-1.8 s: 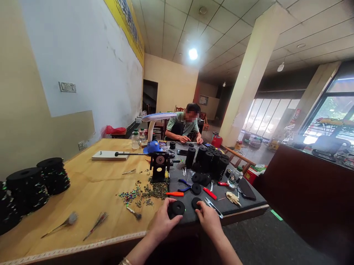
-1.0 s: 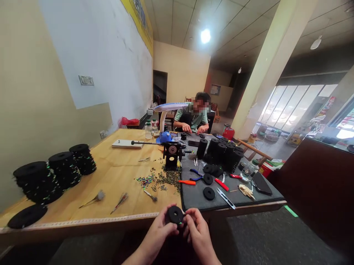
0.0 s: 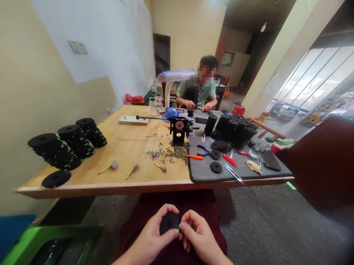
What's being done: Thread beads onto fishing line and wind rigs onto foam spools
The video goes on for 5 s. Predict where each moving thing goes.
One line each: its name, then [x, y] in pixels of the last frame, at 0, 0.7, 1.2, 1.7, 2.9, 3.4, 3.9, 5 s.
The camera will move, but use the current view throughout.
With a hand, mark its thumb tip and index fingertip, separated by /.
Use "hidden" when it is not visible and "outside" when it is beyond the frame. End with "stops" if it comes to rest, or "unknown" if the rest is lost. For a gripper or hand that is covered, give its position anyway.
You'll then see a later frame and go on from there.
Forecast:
black foam spool: [170, 224] [171, 228] [169, 227] [171, 229] [186, 216] [205, 178] [211, 170] [213, 169]
left hand: [178, 232]/[178, 215] [177, 240]/[178, 224] [177, 238]/[177, 223] [179, 240]/[179, 224] [146, 195]/[146, 190] unknown
right hand: [181, 221]/[183, 225] [176, 231]/[182, 232] [180, 227]/[183, 232] [180, 229]/[183, 235] [187, 213]/[193, 212] [206, 179]/[207, 176] [207, 176]/[207, 171] [186, 189]/[185, 195]

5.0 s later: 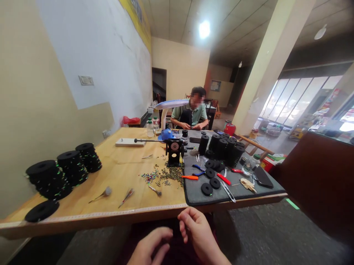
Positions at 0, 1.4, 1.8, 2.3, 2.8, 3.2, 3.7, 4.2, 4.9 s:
brown bundle of wire-threaded stoppers: [127, 197] [127, 197] [127, 197] [127, 197] [127, 197] [127, 197] [137, 196] [161, 234] [162, 238]
left hand: [168, 241]/[171, 233] [176, 226]/[173, 235] [177, 228]/[173, 238] [174, 225]/[171, 221] [173, 220]/[169, 229] [160, 212]/[158, 220] [138, 200]/[138, 195] [167, 235]/[161, 240] [170, 237]/[162, 244]
right hand: [181, 211]/[180, 219] [187, 217]/[185, 218] [178, 215]/[178, 220] [171, 226]/[175, 229] [169, 225]/[174, 232] [170, 229]/[176, 237] [172, 225]/[176, 235] [164, 229]/[170, 238] [163, 232]/[168, 239]

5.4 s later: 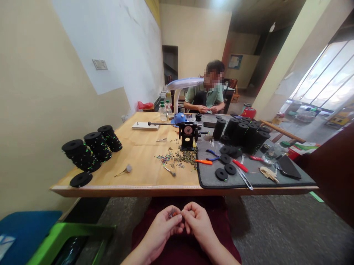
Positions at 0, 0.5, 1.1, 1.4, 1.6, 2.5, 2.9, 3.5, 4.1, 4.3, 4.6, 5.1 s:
brown bundle of wire-threaded stoppers: [174, 214] [171, 213] [174, 216] [175, 216] [176, 217] [173, 218] [172, 216] [172, 213] [172, 209] [169, 208] [172, 211] [164, 194]
left hand: [184, 215]/[181, 216] [182, 214]/[179, 216] [184, 214]/[180, 218] [185, 215]/[180, 220] [187, 216]/[181, 221] [182, 224]/[181, 222] [184, 218]/[182, 222] [173, 201]/[171, 204] [187, 208]/[184, 214] [183, 207]/[180, 213] [184, 209]/[182, 216] [171, 193]/[171, 195]
right hand: [181, 208]/[185, 215] [181, 216]/[183, 225] [181, 214]/[185, 223] [181, 212]/[183, 218] [182, 211]/[184, 217] [187, 208]/[189, 213] [185, 211]/[188, 216] [191, 219]/[193, 221] [188, 215]/[192, 222] [188, 217]/[189, 222] [188, 210]/[185, 199] [183, 212]/[190, 216]

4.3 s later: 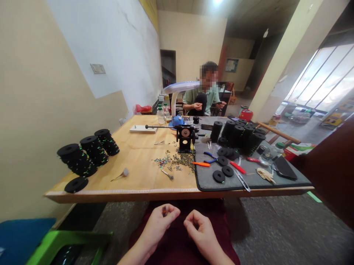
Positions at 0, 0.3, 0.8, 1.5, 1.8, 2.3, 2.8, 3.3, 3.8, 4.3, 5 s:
brown bundle of wire-threaded stoppers: [165, 211] [168, 214] [160, 196] [152, 176] stops
dark stopper bundle with white stem: [169, 176] [169, 176] [169, 176] [169, 176] [176, 178] [184, 218] [183, 218] [179, 218] [177, 213] [179, 216] [177, 217]
left hand: [180, 210]/[178, 217] [181, 212]/[179, 220] [168, 196]/[168, 198] [165, 177]/[171, 176] [174, 181]/[175, 183] [187, 218]/[180, 220] [187, 218]/[181, 218] [186, 213]/[181, 217] [185, 212]/[181, 217] [187, 216]/[183, 221] [186, 218]/[184, 223]
right hand: [186, 221]/[187, 226] [185, 213]/[183, 202] [180, 215]/[187, 220] [191, 210]/[192, 216] [193, 209]/[194, 215] [186, 211]/[189, 217] [185, 211]/[189, 218] [186, 215]/[189, 225] [184, 216]/[187, 224] [185, 212]/[186, 219] [188, 209]/[190, 219]

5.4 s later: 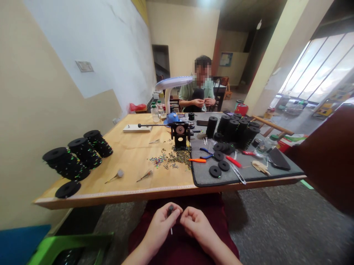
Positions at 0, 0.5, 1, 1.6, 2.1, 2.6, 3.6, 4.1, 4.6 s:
dark stopper bundle with white stem: [170, 213] [162, 210] [167, 211] [167, 209] [166, 183] [164, 175] stops
left hand: [183, 211]/[183, 214] [174, 205]/[174, 207] [181, 207]/[179, 212] [180, 207]/[178, 214] [169, 184]/[171, 186] [182, 171]/[186, 172] [181, 209]/[177, 203] stops
right hand: [180, 218]/[185, 221] [187, 214]/[190, 218] [183, 214]/[188, 219] [179, 210]/[178, 209] [186, 203]/[189, 209] [189, 203]/[191, 209] [181, 214]/[185, 220] stops

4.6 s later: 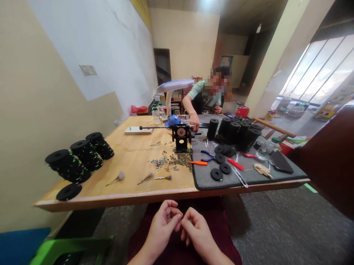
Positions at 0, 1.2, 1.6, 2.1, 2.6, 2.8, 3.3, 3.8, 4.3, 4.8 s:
dark stopper bundle with white stem: [166, 178] [166, 178] [166, 178] [166, 178] [166, 178] [166, 178] [166, 178] [169, 178] [178, 220] [179, 222]
left hand: [183, 213]/[177, 207] [179, 217]/[179, 206] [180, 217]/[182, 208] [179, 205]/[176, 213] [165, 200]/[160, 208] [176, 202]/[173, 212] [180, 211]/[179, 219] [165, 179]/[172, 174] [181, 216]/[177, 219] [185, 219]/[178, 224]
right hand: [180, 217]/[185, 224] [180, 215]/[184, 222] [182, 216]/[184, 223] [184, 221]/[183, 228] [205, 210]/[200, 211] [207, 209]/[201, 205] [181, 220]/[183, 225] [190, 210]/[191, 217] [185, 210]/[188, 218] [181, 214]/[185, 221]

